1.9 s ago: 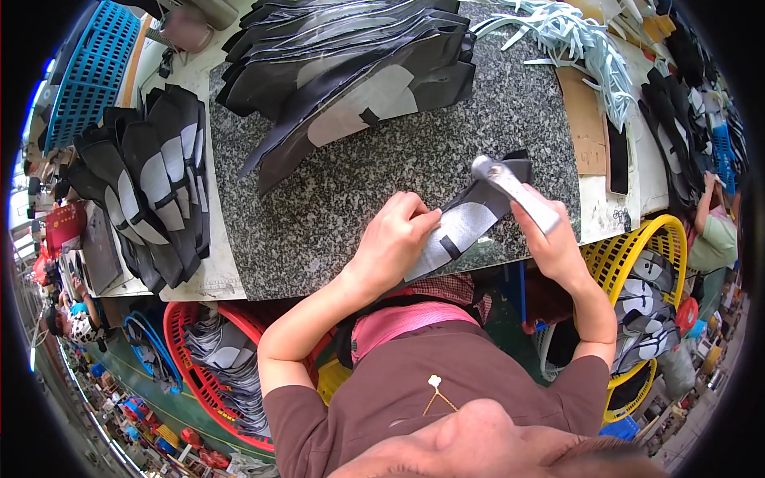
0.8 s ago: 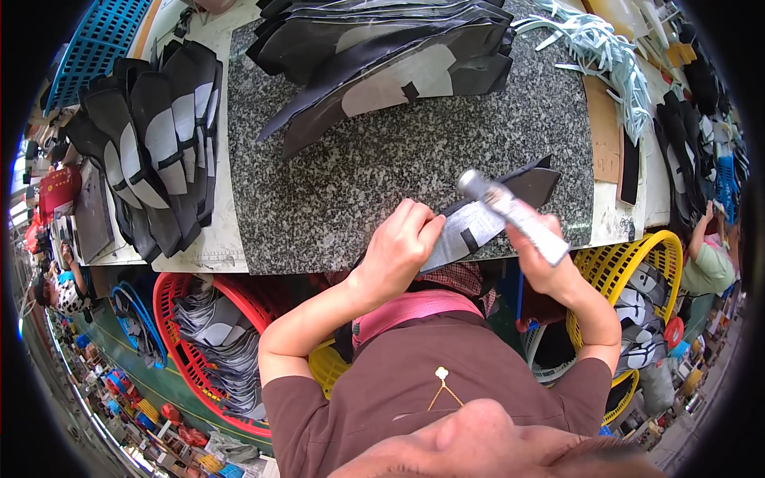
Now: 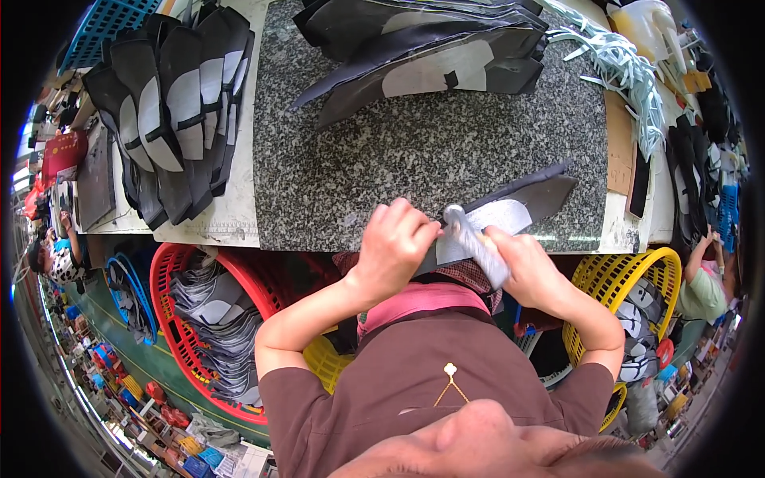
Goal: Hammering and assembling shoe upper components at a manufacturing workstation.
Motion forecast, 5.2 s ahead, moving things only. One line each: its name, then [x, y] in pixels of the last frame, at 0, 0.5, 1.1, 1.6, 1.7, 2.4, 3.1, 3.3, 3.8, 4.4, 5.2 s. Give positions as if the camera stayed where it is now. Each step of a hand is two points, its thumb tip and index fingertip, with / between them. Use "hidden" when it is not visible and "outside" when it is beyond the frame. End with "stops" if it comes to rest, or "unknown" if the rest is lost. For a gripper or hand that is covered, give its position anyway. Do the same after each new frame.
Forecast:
metal hammer with wooden handle: [473, 243] [510, 219] [505, 229] [512, 219] [488, 237] [483, 237] [500, 190] [601, 137] [611, 118] [417, 33] [530, 201]
black shoe upper with gray patch: [484, 228] [484, 227] [533, 204] [529, 201] [529, 200] [528, 203] [527, 201] [524, 210] [121, 144] [116, 137] [116, 137]
black shoe upper with gray patch: [440, 69] [440, 69] [440, 69] [440, 69] [440, 69] [440, 69] [440, 69] [440, 69] [440, 69] [535, 167] [430, 234]
left hand: [431, 238]/[431, 228] [427, 239]/[432, 230] [450, 227]/[456, 213] [443, 226]/[448, 211] [442, 228]/[445, 213] [435, 238]/[436, 223] [488, 241]/[468, 224] [494, 224]/[508, 205] [146, 170]/[125, 155] [520, 195]/[508, 178] [485, 181]/[484, 160]
right hand: [494, 252]/[495, 247] [518, 240]/[507, 222] [519, 239]/[523, 234] [514, 237]/[512, 227] [497, 250]/[496, 239] [492, 245]/[496, 238] [506, 214]/[502, 199] [604, 169]/[577, 174] [612, 138]/[590, 160] [419, 44]/[455, 51] [530, 219]/[528, 213]

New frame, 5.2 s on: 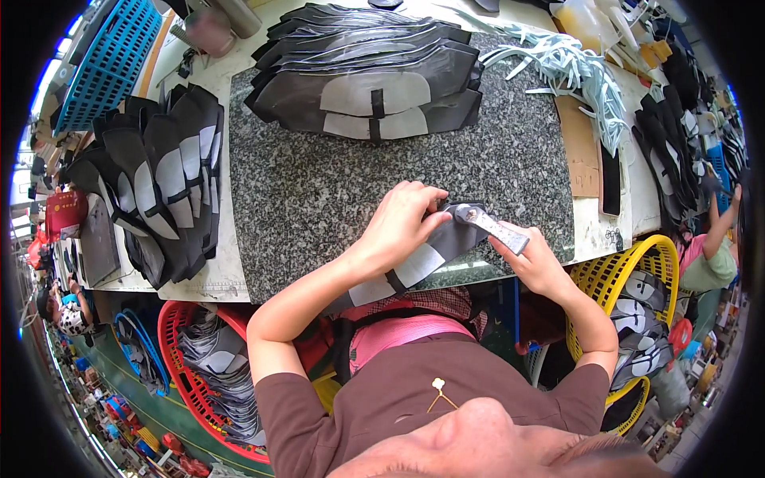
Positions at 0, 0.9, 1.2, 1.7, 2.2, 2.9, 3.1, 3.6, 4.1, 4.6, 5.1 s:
metal hammer with wooden handle: [490, 227] [485, 229] [493, 225] [481, 226] [466, 245] [468, 246] [462, 241] [520, 207] [525, 201] [480, 227] [476, 225]
black shoe upper with gray patch: [397, 274] [399, 276] [402, 279] [410, 278] [411, 279] [416, 277] [407, 282] [438, 255] [454, 246] [447, 254] [446, 255]
left hand: [441, 217]/[439, 197] [432, 221]/[434, 213] [430, 231]/[434, 220] [423, 239]/[428, 229] [416, 247]/[419, 235] [409, 257]/[414, 242] [397, 265]/[402, 254] [429, 232]/[434, 225] [433, 237]/[441, 224] [422, 247]/[426, 230] [412, 262]/[414, 248]
right hand: [491, 246]/[491, 239] [491, 237]/[489, 229] [491, 238]/[494, 236] [484, 240]/[485, 232] [475, 255]/[477, 247] [474, 262]/[475, 255] [470, 258]/[474, 254] [505, 227]/[501, 224] [511, 222]/[507, 217] [486, 238]/[482, 231] [480, 241]/[471, 230]

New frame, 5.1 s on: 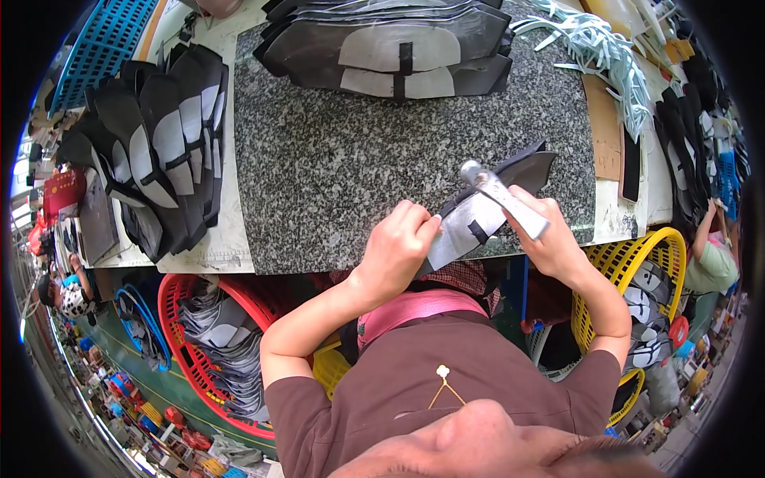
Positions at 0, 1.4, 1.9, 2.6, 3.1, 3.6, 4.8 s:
metal hammer with wooden handle: [503, 198] [511, 204] [486, 223] [484, 222] [468, 232] [474, 233] [590, 120]
black shoe upper with gray patch: [467, 228] [503, 209] [508, 203] [500, 199] [499, 198] [500, 203] [128, 157]
left hand: [431, 234]/[435, 218] [440, 221]/[444, 209] [431, 226]/[435, 211] [421, 232]/[418, 220] [419, 234]/[413, 226] [417, 242]/[418, 223] [151, 203]/[125, 180]
right hand: [507, 216]/[497, 204] [521, 231]/[515, 218] [500, 239]/[497, 232] [485, 241]/[477, 233] [478, 244]/[478, 235] [474, 242]/[476, 237] [590, 137]/[570, 158]

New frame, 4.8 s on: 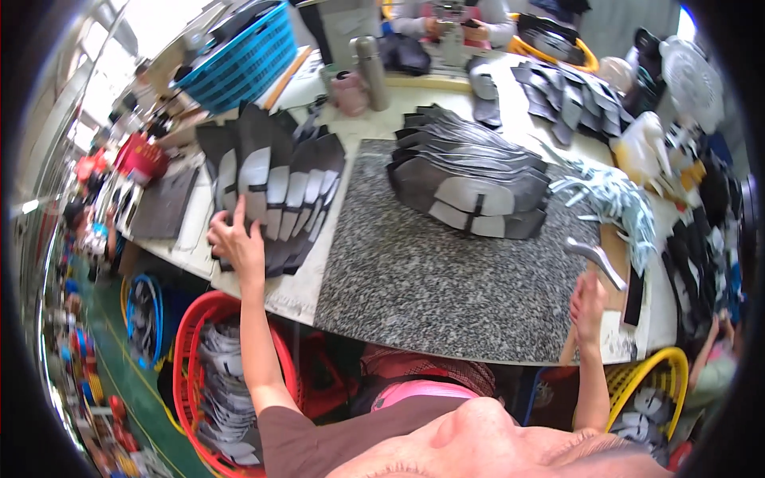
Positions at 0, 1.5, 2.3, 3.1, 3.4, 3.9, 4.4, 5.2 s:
metal hammer with wooden handle: [596, 259] [534, 330] [522, 340] [524, 340] [510, 345] [512, 338] [505, 339] [544, 313]
black shoe upper with gray patch: [476, 197] [444, 345] [438, 350] [442, 357] [442, 359] [449, 359] [451, 360] [491, 335]
left hand: [245, 228]/[237, 196] [450, 331]/[453, 306] [481, 328]/[491, 321] [474, 333]/[483, 326] [468, 332]/[477, 325] [462, 339]/[464, 333] [456, 343]/[456, 337] [491, 320]/[490, 312]
right hand: [595, 272]/[579, 291] [536, 337]/[539, 340] [533, 348]/[531, 346] [523, 348]/[523, 343] [518, 351]/[518, 347] [515, 354]/[511, 341] [507, 353]/[510, 345] [538, 320]/[539, 327]

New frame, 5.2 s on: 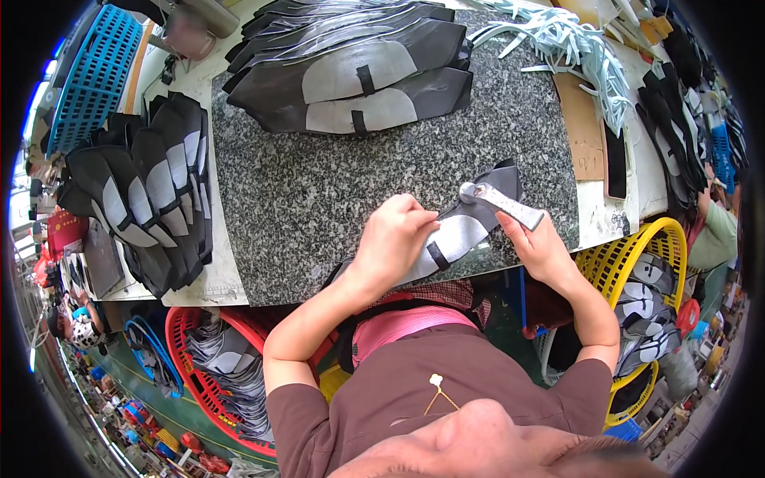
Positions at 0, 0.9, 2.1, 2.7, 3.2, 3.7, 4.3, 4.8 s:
metal hammer with wooden handle: [502, 203] [507, 202] [443, 256] [442, 260] [419, 281] [481, 240] [456, 263] [450, 254]
black shoe upper with gray patch: [442, 245] [439, 251] [419, 266] [409, 271] [414, 264] [461, 243] stops
left hand: [435, 227]/[431, 218] [422, 239]/[425, 229] [391, 262]/[393, 250] [375, 277]/[376, 267] [368, 277]/[367, 271] [409, 261]/[408, 252] [402, 269]/[398, 254] [397, 271]/[389, 263]
right hand: [497, 216]/[501, 220] [493, 228]/[491, 223] [458, 261]/[454, 254] [446, 279]/[443, 272] [437, 283]/[437, 276] [483, 260]/[482, 245] [468, 276]/[464, 268] [457, 269]/[459, 264]

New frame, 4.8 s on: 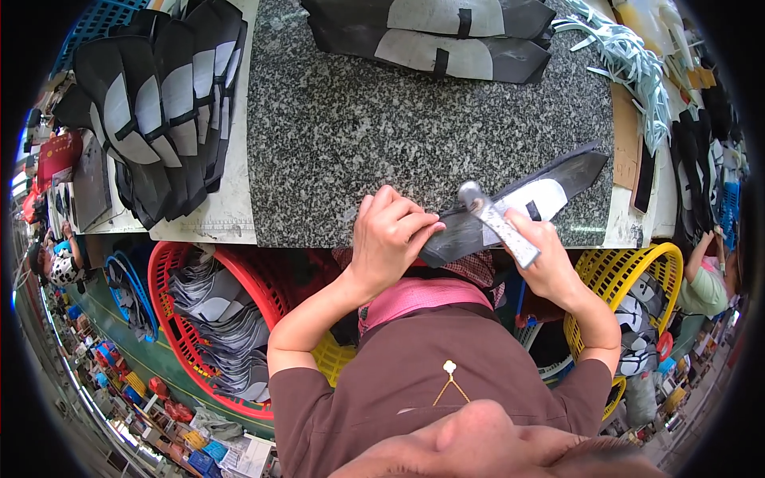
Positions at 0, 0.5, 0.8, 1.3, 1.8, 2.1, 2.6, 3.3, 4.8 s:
metal hammer with wooden handle: [497, 222] [485, 228] [483, 225] [604, 166] [617, 134] [547, 30] outside outside [550, 237]
black shoe upper with gray patch: [526, 207] [523, 208] [525, 208] [493, 212] [107, 139] [96, 145] stops
black shoe upper with gray patch: [449, 14] [449, 14] [449, 14] [449, 14] [449, 14] [449, 14] [474, 19] [462, 19] [441, 222]
left hand: [437, 230]/[430, 220] [433, 235]/[432, 223] [447, 249]/[447, 235] [427, 225]/[438, 198] [153, 183]/[138, 170] [323, 38]/outside [454, 40]/[452, 24] [491, 46]/[463, 46] [498, 214]/[510, 183]
right hand: [502, 239]/[505, 235] [490, 243]/[495, 237] [483, 239]/[492, 232] [611, 192]/[581, 201] [617, 154]/[591, 167] [548, 45]/[535, 73] outside outside/[488, 0] [548, 256]/[547, 242]

